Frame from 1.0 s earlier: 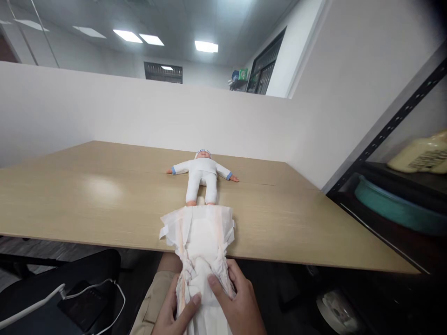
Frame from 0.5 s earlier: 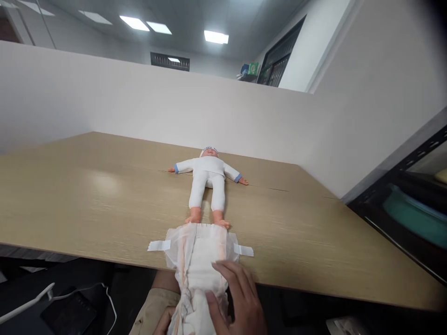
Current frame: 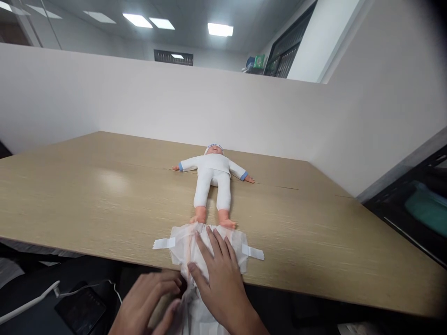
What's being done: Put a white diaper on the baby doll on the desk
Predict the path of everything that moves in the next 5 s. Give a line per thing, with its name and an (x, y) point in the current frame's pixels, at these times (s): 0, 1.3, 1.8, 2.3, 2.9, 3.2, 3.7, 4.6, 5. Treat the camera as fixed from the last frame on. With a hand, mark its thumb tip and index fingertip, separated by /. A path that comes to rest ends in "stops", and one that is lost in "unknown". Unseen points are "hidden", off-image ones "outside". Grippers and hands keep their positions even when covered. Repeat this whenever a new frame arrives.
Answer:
white diaper: (203, 284) (210, 253) (210, 207) (209, 199) (210, 196) (210, 196) (210, 196) (214, 170) (211, 171)
baby doll in white outfit: (214, 171) (214, 162) (214, 160) (214, 159) (213, 168) (212, 170) (212, 170) (213, 166) (213, 166)
left hand: (170, 289)/(180, 279) (227, 184)/(236, 176) (226, 169)/(230, 159) (224, 167)/(227, 158) (214, 192)/(221, 179) (187, 203)/(200, 193) (185, 201)/(201, 196) (206, 159)/(200, 165) (208, 156)/(205, 164)
right hand: (192, 263)/(195, 233) (197, 228)/(199, 209) (200, 185)/(204, 177) (207, 181)/(205, 175) (226, 192)/(221, 175) (237, 206)/(225, 201) (239, 205)/(226, 201) (226, 165)/(224, 171) (223, 162)/(220, 166)

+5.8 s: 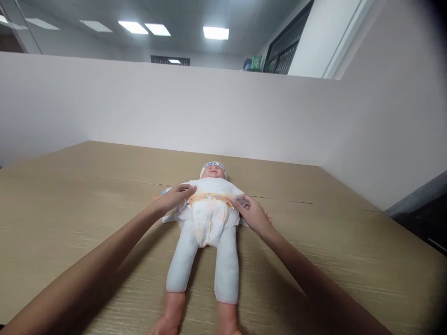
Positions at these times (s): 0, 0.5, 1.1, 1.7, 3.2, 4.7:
white diaper: (210, 217) (211, 228) (212, 229) (211, 229) (205, 225) (204, 222)
left hand: (199, 186)/(194, 195) (237, 209)/(231, 205) (235, 220)/(231, 206) (232, 219)/(234, 195) (179, 201)/(166, 212) (195, 191)/(191, 197)
right hand: (231, 199)/(232, 201) (244, 220)/(250, 222) (241, 209)/(249, 220) (232, 208)/(229, 206) unknown

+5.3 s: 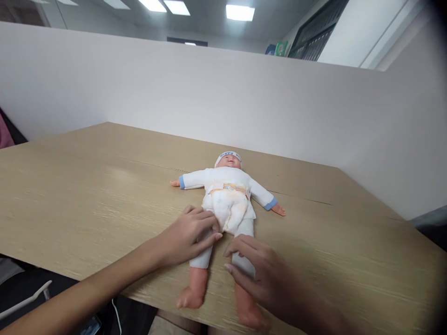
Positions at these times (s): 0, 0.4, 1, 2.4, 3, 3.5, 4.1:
left hand: (220, 231)/(216, 235) (226, 231)/(210, 223) (223, 226)/(216, 226) (218, 216)/(211, 208) (219, 206)/(222, 206) (217, 201)/(215, 209) (209, 198)/(206, 204)
right hand: (231, 258)/(231, 259) (235, 235)/(240, 238) (229, 238)/(231, 231) (234, 222)/(237, 227) (234, 218)/(233, 222) (242, 211)/(238, 213) (250, 213)/(247, 221)

